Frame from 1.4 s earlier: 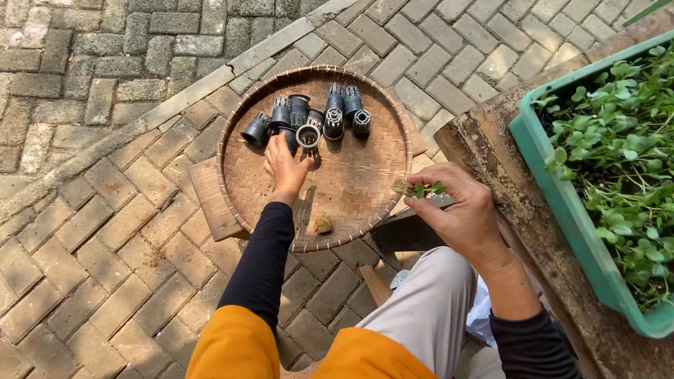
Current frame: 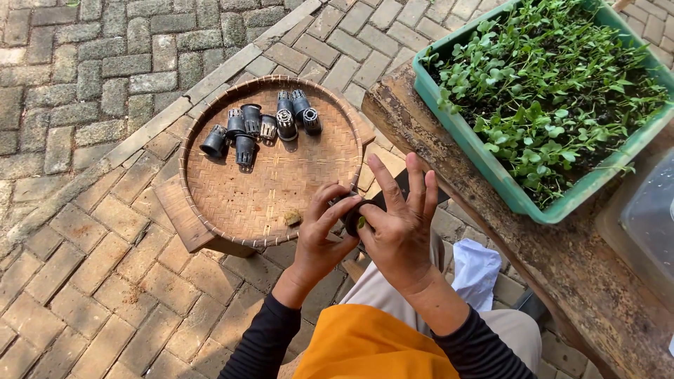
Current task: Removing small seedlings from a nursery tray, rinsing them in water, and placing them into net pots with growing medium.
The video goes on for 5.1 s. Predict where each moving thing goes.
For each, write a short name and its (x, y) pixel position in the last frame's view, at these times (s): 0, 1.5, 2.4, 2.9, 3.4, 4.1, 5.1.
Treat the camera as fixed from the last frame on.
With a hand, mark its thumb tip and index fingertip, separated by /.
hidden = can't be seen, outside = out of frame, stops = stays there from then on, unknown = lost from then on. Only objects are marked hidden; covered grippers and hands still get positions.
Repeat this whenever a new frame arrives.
black plastic net pot: (358, 220) outside outside outside stops
seedling in a rockwool plug: (361, 222) outside outside outside stops
left hand: (358, 233)/(359, 198) (652, 356)/outside outside outside (557, 242)/(591, 228) (482, 190)/(444, 150) (485, 190)/(446, 151)
right hand: (359, 216)/(361, 214) outside outside outside unknown

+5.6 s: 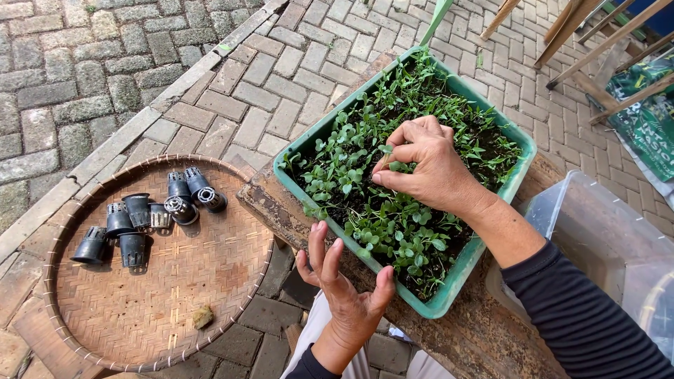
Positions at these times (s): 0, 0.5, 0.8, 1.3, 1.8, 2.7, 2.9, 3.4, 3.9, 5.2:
small green seedling: (392, 160) (593, 139) (667, 213) (584, 229) (581, 224) (579, 222) (574, 224) (581, 228) (609, 217) (643, 258)
left hand: (388, 267)/(338, 242) (389, 263)/(337, 239) (382, 265)/(336, 245) (539, 281)/(547, 270) (549, 237)/(546, 222) (548, 236)/(544, 226) (547, 230)/(540, 224) (566, 226)/(568, 222) (592, 217)/(585, 209) (633, 267)/(638, 260)
right hand: (379, 182)/(382, 175) (561, 156)/(567, 152) (655, 217)/(661, 212) (572, 243)/(580, 240) (583, 240)/(584, 239) (583, 240)/(584, 241) (582, 237)/(582, 237) (576, 242)/(580, 240) (604, 233)/(613, 234) outside

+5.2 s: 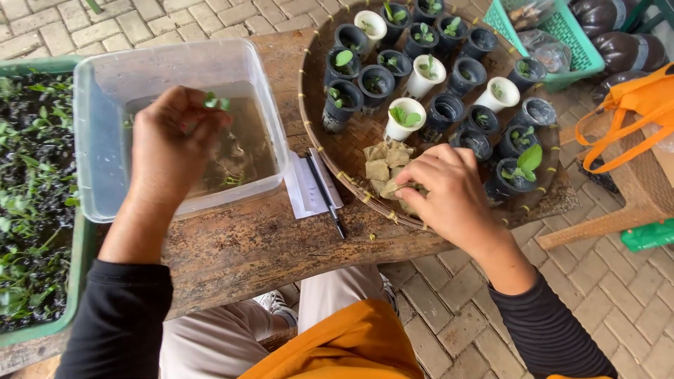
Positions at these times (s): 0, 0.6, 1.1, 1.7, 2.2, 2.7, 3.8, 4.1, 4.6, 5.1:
small green seedling: (215, 104) (226, 104) (226, 104) (212, 101) (213, 99) (211, 97) (189, 73) (214, 88) (231, 96) (228, 98)
tan rockwool piece: (396, 188) (231, 115) (233, 112) (225, 116) (214, 122) (215, 120) (233, 131) (239, 128) (241, 120) (236, 118)
left hand: (220, 118)/(215, 109) (230, 113)/(229, 109) (233, 112)/(225, 114) (224, 109)/(219, 113) (223, 110)/(212, 114) (221, 108)/(211, 113) (190, 74)/(178, 76) (215, 90)/(198, 90) (227, 103)/(220, 103) (226, 107)/(221, 108)
right hand: (397, 191)/(401, 180) (243, 123)/(231, 104) (239, 115)/(228, 92) (237, 117)/(230, 109) (231, 128)/(218, 124) (237, 137)/(213, 135) (245, 140)/(247, 127) (251, 139)/(257, 111) (248, 131)/(247, 100) (237, 129)/(232, 80)

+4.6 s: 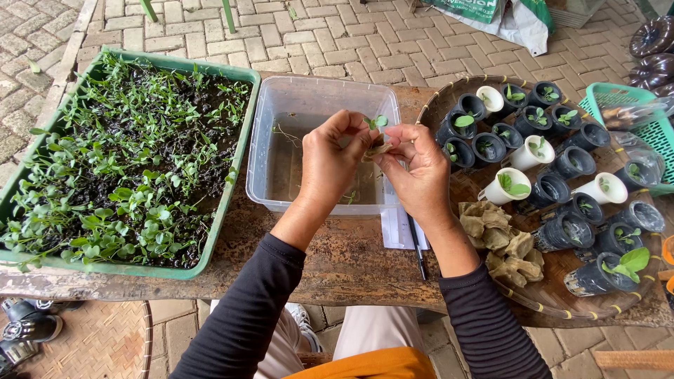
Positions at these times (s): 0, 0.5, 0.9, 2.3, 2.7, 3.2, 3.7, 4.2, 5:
black plastic net pot: hidden hidden hidden (51, 373) outside outside outside outside outside
small green seedling: (376, 125) (374, 126) (396, 125) hidden hidden hidden outside hidden hidden
tan rockwool piece: (377, 146) (375, 144) (379, 140) hidden hidden hidden outside hidden hidden
left hand: (372, 130)/(365, 129) (371, 134)/(364, 133) (374, 147)/(369, 131) (75, 368)/outside outside outside outside outside outside/(151, 378)
right hand: (376, 157)/(389, 132) (371, 153)/(385, 113) (376, 151)/(396, 109) unknown

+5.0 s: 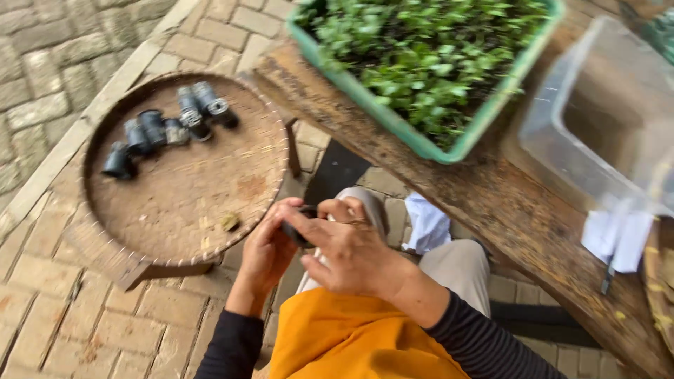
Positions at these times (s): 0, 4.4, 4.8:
left hand: (279, 214)/(298, 201) (337, 71)/(332, 67) (331, 67)/(320, 64)

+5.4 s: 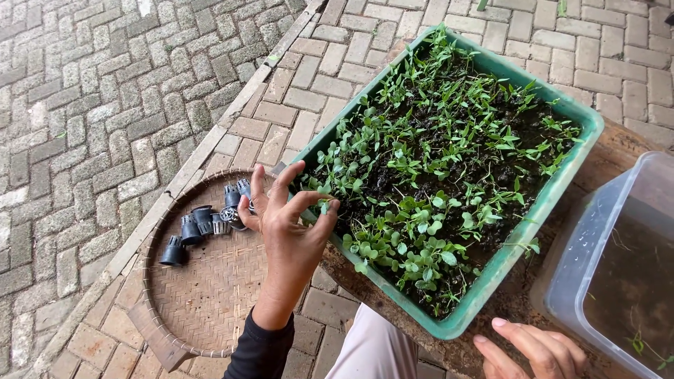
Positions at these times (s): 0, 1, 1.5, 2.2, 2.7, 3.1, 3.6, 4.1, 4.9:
small green seedling: hidden (319, 196) (318, 197) (336, 193) (325, 196) (324, 189) (323, 178) (344, 163) outside
left hand: (336, 206)/(326, 203) (323, 210)/(317, 205) (315, 211)/(312, 201) (336, 204)/(330, 200) (336, 202)/(326, 205) (331, 194)/(319, 198) (333, 182)/(324, 178) (344, 170)/(338, 163) outside
right hand: (487, 353)/(479, 343) (336, 207)/(334, 201) (334, 207)/(336, 202) (347, 201)/(355, 193) (361, 206)/(359, 189) (365, 204)/(365, 196) (350, 209)/(356, 205) (386, 189)/(389, 181) outside

